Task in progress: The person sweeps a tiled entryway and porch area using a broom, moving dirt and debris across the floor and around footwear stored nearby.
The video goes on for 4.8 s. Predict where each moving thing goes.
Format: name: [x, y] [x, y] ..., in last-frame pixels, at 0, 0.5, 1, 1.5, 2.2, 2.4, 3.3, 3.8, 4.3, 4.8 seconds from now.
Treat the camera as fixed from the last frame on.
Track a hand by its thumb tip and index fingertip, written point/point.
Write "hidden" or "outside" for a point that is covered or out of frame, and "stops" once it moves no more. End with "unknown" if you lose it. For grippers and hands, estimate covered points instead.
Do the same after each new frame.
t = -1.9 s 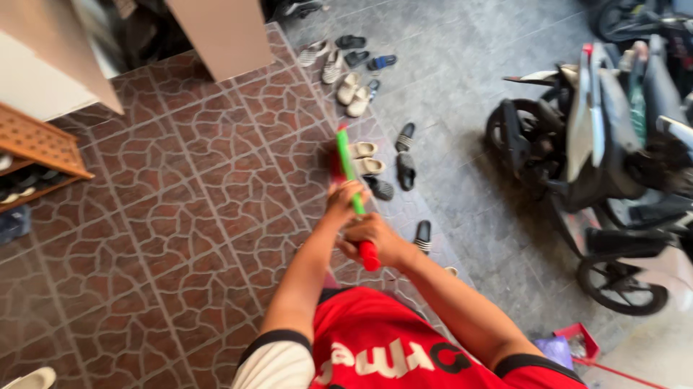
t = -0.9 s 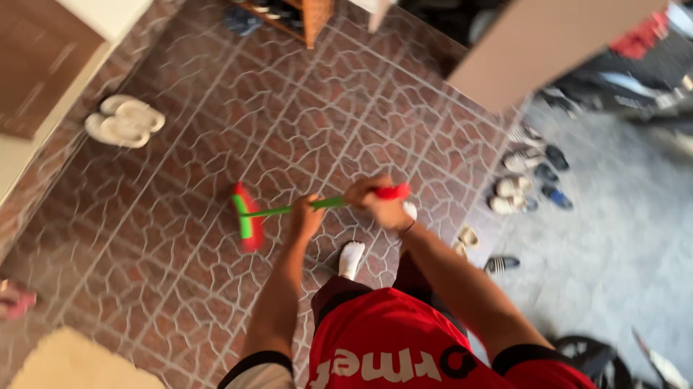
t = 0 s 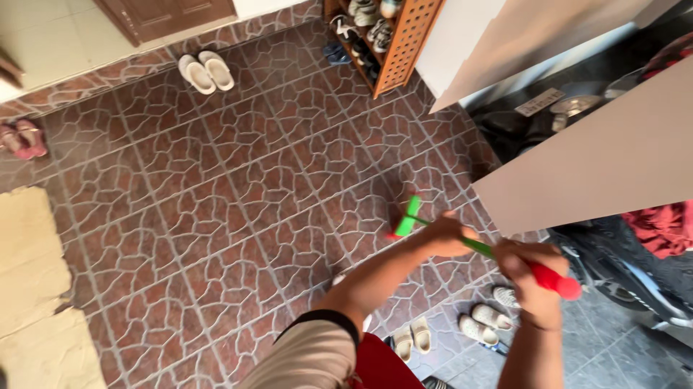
green broom with red bristles and red cap: [466, 241] [385, 287] outside outside [153, 280] [191, 256] outside outside [110, 249] [114, 211]
left hand: [470, 249]/[468, 246] [402, 286]/[397, 283] [211, 359]/[206, 356] outside [199, 238]/[200, 241] [222, 224]/[222, 228] outside outside [157, 229]/[148, 226] [159, 216]/[150, 211]
right hand: [509, 261]/[503, 256] [406, 315]/[412, 321] outside/[173, 388] outside [100, 386]/[129, 366] [174, 305]/[206, 298] outside outside [83, 290]/[115, 272] [48, 169]/[69, 171]

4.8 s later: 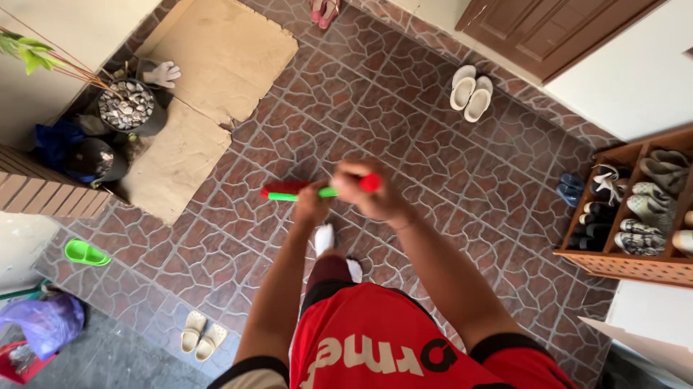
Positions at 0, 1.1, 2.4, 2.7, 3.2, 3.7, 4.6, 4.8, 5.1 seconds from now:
green broom with red bristles and red cap: [322, 192] [270, 120] outside outside [299, 107] outside [418, 46] [412, 107] [417, 169]
left hand: [332, 195]/[331, 184] [279, 136]/[271, 141] outside outside [327, 135]/[292, 127] outside [399, 65]/[391, 72] [393, 118]/[381, 119] [401, 191]/[386, 204]
right hand: [338, 180]/[345, 185] [298, 27]/[311, 42] outside outside [338, 25]/[344, 44] outside outside [451, 25]/[444, 22] [410, 137]/[411, 136]

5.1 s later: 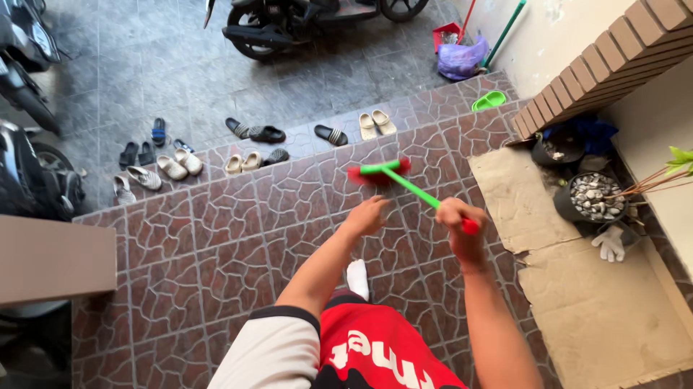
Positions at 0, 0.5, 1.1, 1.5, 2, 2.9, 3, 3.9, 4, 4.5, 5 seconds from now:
green broom with red bristles and red cap: [417, 191] [463, 183] outside outside outside [583, 307] [616, 376] outside outside [519, 326] outside
left hand: [386, 224]/[389, 203] [394, 226]/[397, 211] outside outside [565, 372]/outside [536, 304]/[536, 298] [555, 364]/[550, 348] outside outside [482, 312]/[485, 305] outside
right hand: [450, 207]/[446, 218] [529, 219]/[529, 243] outside outside outside outside outside outside outside outside outside

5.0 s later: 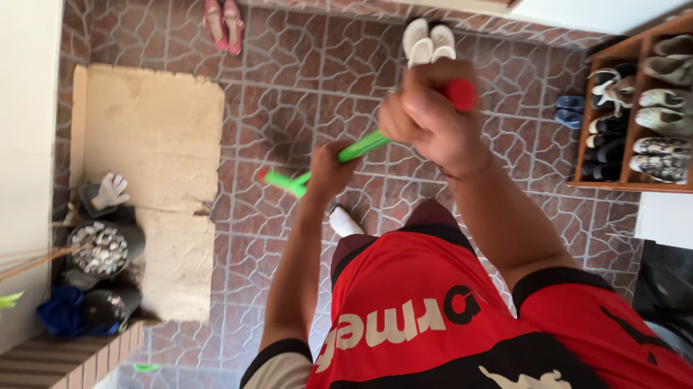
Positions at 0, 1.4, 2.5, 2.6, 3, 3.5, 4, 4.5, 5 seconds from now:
green broom with red bristles and red cap: [342, 157] [409, 287] [531, 210] [506, 186] [402, 175] [320, 70] outside outside outside
left hand: [357, 156]/[356, 151] [408, 263]/[399, 262] [522, 187]/[508, 182] [495, 166]/[482, 164] [395, 167]/[388, 171] [330, 76]/[322, 83] outside outside outside
right hand: [418, 93]/[430, 123] [464, 244]/[468, 256] [612, 237]/[623, 235] [586, 178]/[599, 184] [441, 122]/[462, 123] outside outside outside outside

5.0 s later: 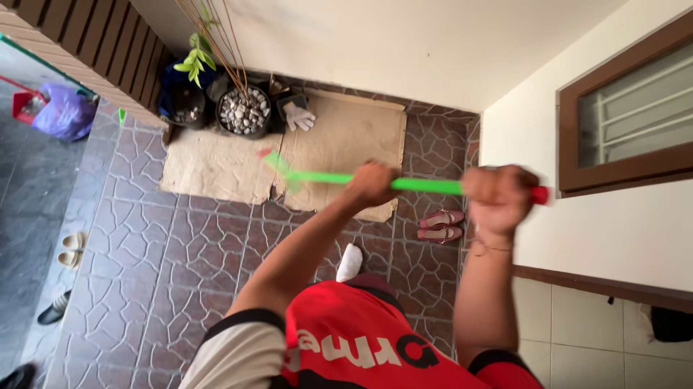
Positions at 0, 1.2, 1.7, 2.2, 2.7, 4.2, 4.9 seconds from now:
green broom with red bristles and red cap: [395, 184] [244, 180] [233, 207] [176, 197] [177, 215] [127, 195] [73, 199]
left hand: [403, 187]/[402, 183] [271, 178]/[265, 180] [273, 201]/[272, 202] [218, 188]/[214, 189] [245, 206]/[247, 205] [193, 182]/[190, 180] [159, 183]/[157, 180]
right hand: [513, 176]/[508, 201] [265, 165]/[269, 182] [259, 207]/[279, 220] [161, 206]/[180, 218] [85, 226]/[151, 238] [23, 198]/[81, 197] outside/[61, 235]

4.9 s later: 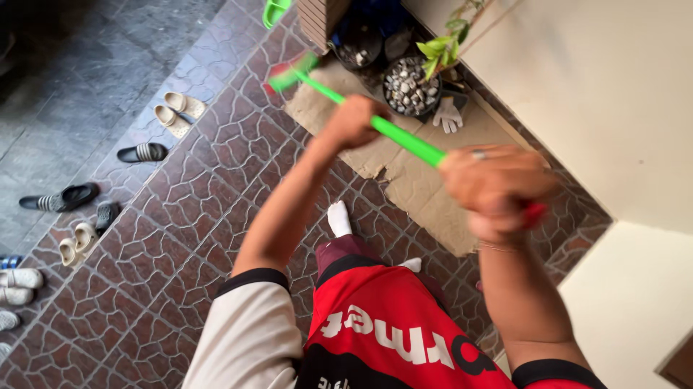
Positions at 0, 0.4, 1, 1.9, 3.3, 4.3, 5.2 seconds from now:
green broom with red bristles and red cap: [376, 122] [368, 142] [318, 133] [213, 150] [159, 36] outside outside
left hand: [388, 129]/[386, 124] [378, 146]/[376, 142] [341, 116]/[328, 124] [239, 123]/[231, 138] [207, 64]/[200, 69] outside outside/[143, 2]
right hand: [494, 192]/[493, 210] [446, 169]/[452, 191] [461, 154]/[473, 175] [243, 220]/[266, 197] [109, 52]/[149, 40] outside outside

